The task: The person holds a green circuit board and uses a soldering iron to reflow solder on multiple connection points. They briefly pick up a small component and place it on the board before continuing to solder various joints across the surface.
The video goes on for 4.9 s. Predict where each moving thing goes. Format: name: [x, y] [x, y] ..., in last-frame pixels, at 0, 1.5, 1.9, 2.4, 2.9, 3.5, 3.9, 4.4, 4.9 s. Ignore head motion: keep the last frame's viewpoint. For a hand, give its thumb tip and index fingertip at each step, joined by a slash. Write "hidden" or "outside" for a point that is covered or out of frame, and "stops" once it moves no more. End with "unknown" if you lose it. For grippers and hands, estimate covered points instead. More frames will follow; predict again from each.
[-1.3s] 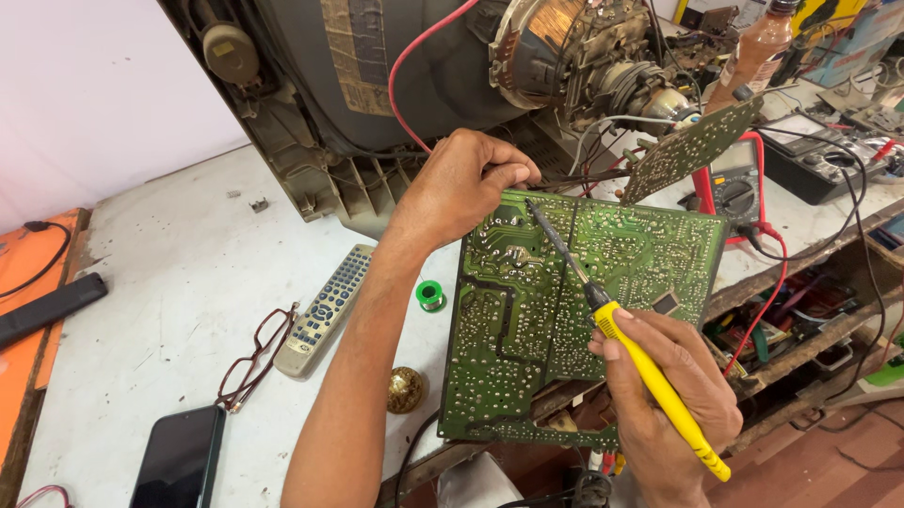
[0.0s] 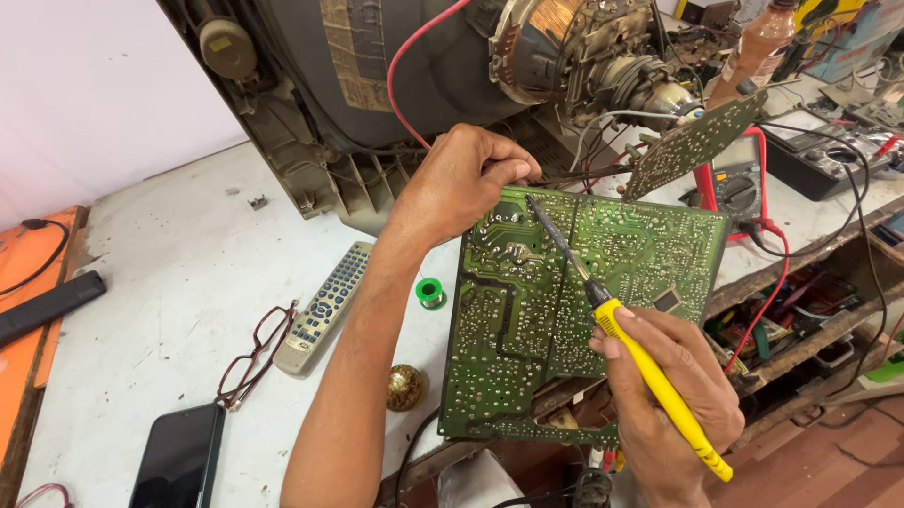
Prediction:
yellow soldering iron: [621, 332] [623, 332] [646, 337] [629, 340] stops
right hand: [615, 336]/[623, 309] [613, 337]/[622, 313] [640, 338]/[649, 316] [624, 344]/[630, 319] [617, 342]/[622, 314] stops

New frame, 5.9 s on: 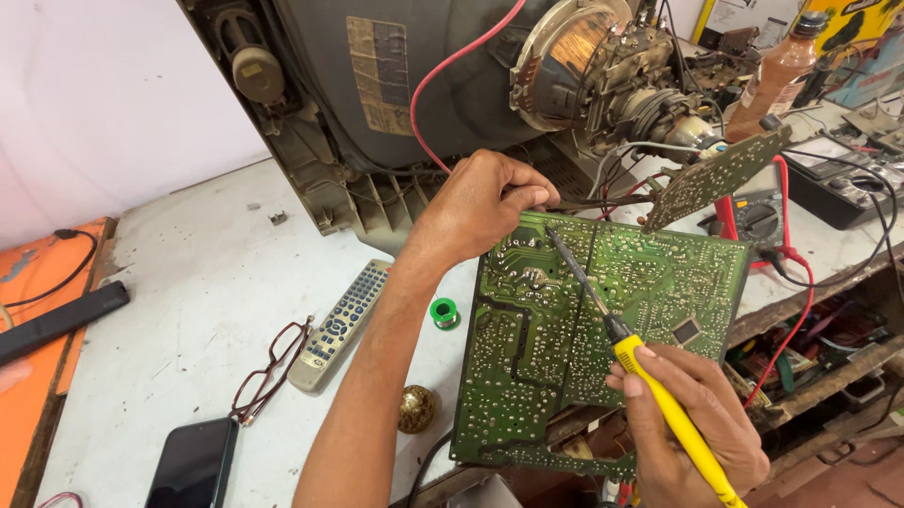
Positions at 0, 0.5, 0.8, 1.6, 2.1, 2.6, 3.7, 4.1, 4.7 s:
yellow soldering iron: [641, 367] [640, 367] [646, 363] [637, 364] [631, 364] [630, 360] [637, 365] [634, 364] [700, 376]
right hand: [638, 374]/[639, 346] [637, 373]/[638, 345] [642, 373]/[642, 348] [629, 371]/[636, 344] [624, 375]/[631, 348] [622, 367]/[626, 341] [630, 375]/[635, 346] [627, 371]/[635, 343] [717, 372]/[714, 355]

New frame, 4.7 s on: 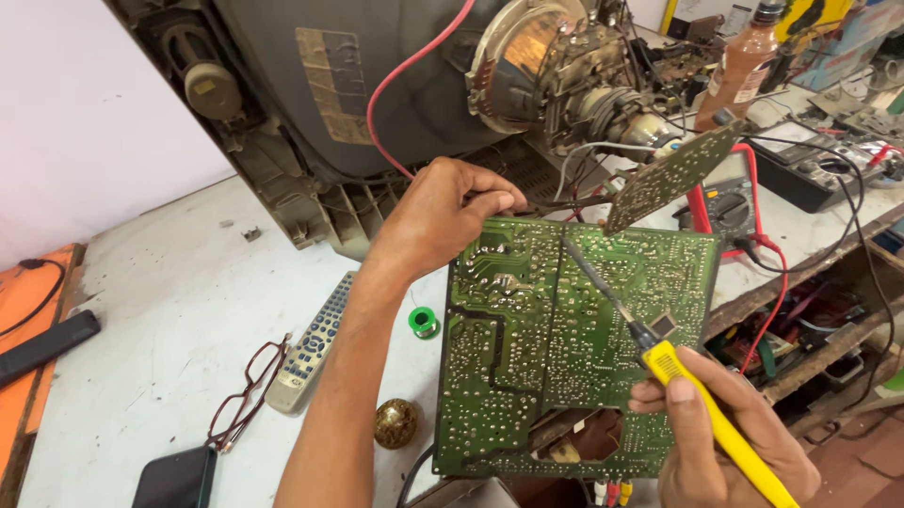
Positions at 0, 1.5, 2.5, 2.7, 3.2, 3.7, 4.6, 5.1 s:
yellow soldering iron: [674, 375] [664, 368] [664, 368] [665, 369] [665, 367] [701, 383] [667, 394] [655, 399]
right hand: [689, 370]/[686, 353] [675, 366]/[672, 342] [680, 364]/[674, 344] [681, 364]/[676, 343] [679, 361]/[673, 342] [729, 383]/[715, 369] [685, 390]/[676, 377] [659, 400]/[659, 379]

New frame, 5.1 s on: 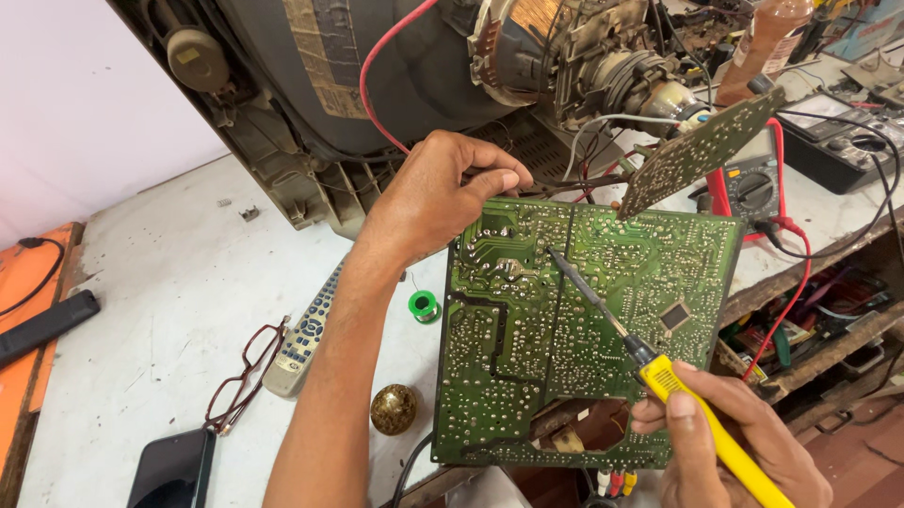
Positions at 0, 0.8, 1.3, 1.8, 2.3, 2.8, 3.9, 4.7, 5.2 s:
yellow soldering iron: [672, 389] [673, 388] [677, 391] [680, 392] [685, 398] [685, 396] [733, 410] [750, 423] [731, 431]
right hand: [678, 391]/[678, 368] [684, 391]/[685, 367] [685, 393]/[688, 371] [694, 387]/[694, 368] [706, 388]/[701, 369] [704, 386]/[699, 369] [745, 419]/[738, 390] [770, 433]/[761, 417] [745, 436]/[757, 417]

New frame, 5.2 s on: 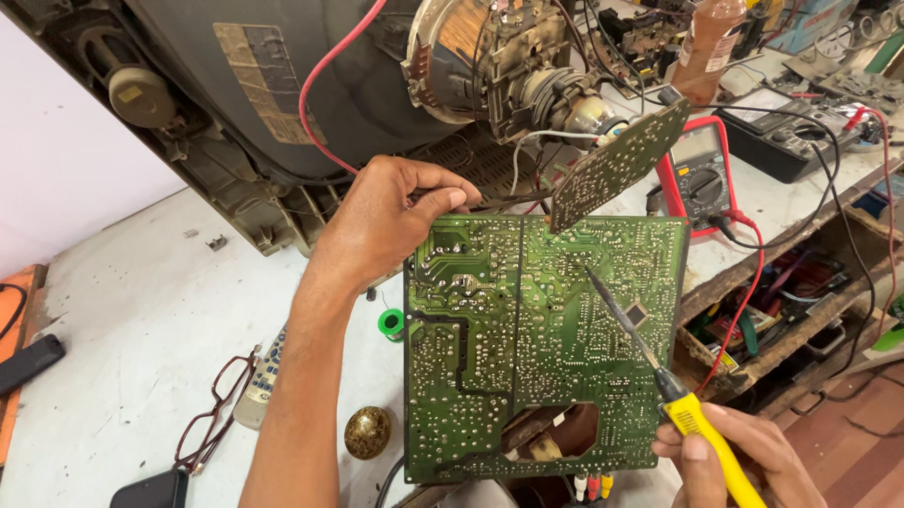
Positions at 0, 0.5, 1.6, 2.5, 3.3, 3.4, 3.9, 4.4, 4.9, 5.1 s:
yellow soldering iron: [696, 429] [719, 415] [722, 408] [715, 406] [710, 404] [711, 404] [741, 420] [736, 417] stops
right hand: [709, 433]/[720, 412] [733, 421]/[733, 397] [742, 408]/[737, 397] [740, 414]/[735, 399] [727, 413]/[724, 397] [732, 413]/[726, 398] [762, 423]/[754, 405] [760, 424]/[753, 411] [753, 419]/[747, 405] [750, 417]/[745, 406]

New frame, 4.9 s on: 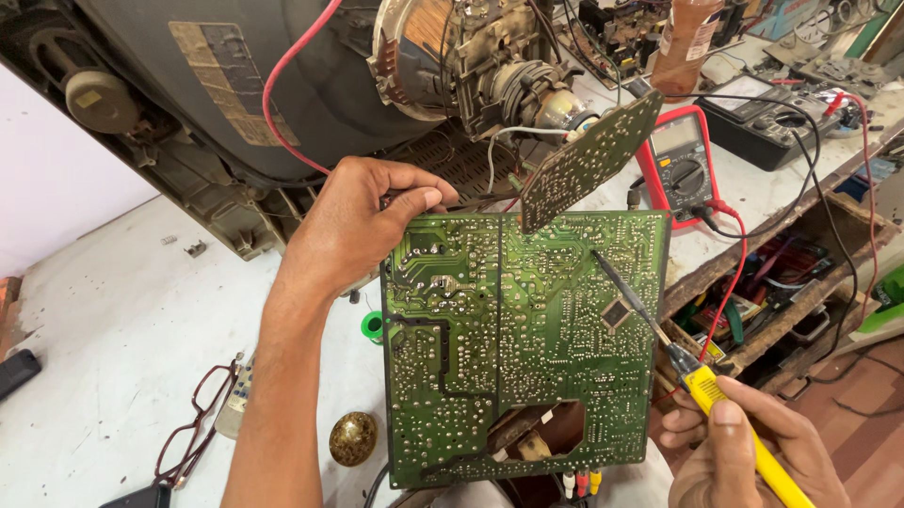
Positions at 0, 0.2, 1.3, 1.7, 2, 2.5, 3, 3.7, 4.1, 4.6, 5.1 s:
yellow soldering iron: [715, 401] [715, 400] [714, 420] [690, 444] [680, 446] [663, 446] [632, 479] [385, 506] outside [681, 453] [658, 437]
right hand: [737, 405]/[731, 392] [734, 404]/[729, 393] [739, 429]/[734, 406] [705, 454]/[687, 427] [702, 450]/[692, 431] [676, 452]/[661, 427] [645, 479]/[638, 450] [379, 499]/[376, 486] [487, 504]/[492, 483] [704, 454]/[692, 438] [674, 438]/[662, 422]

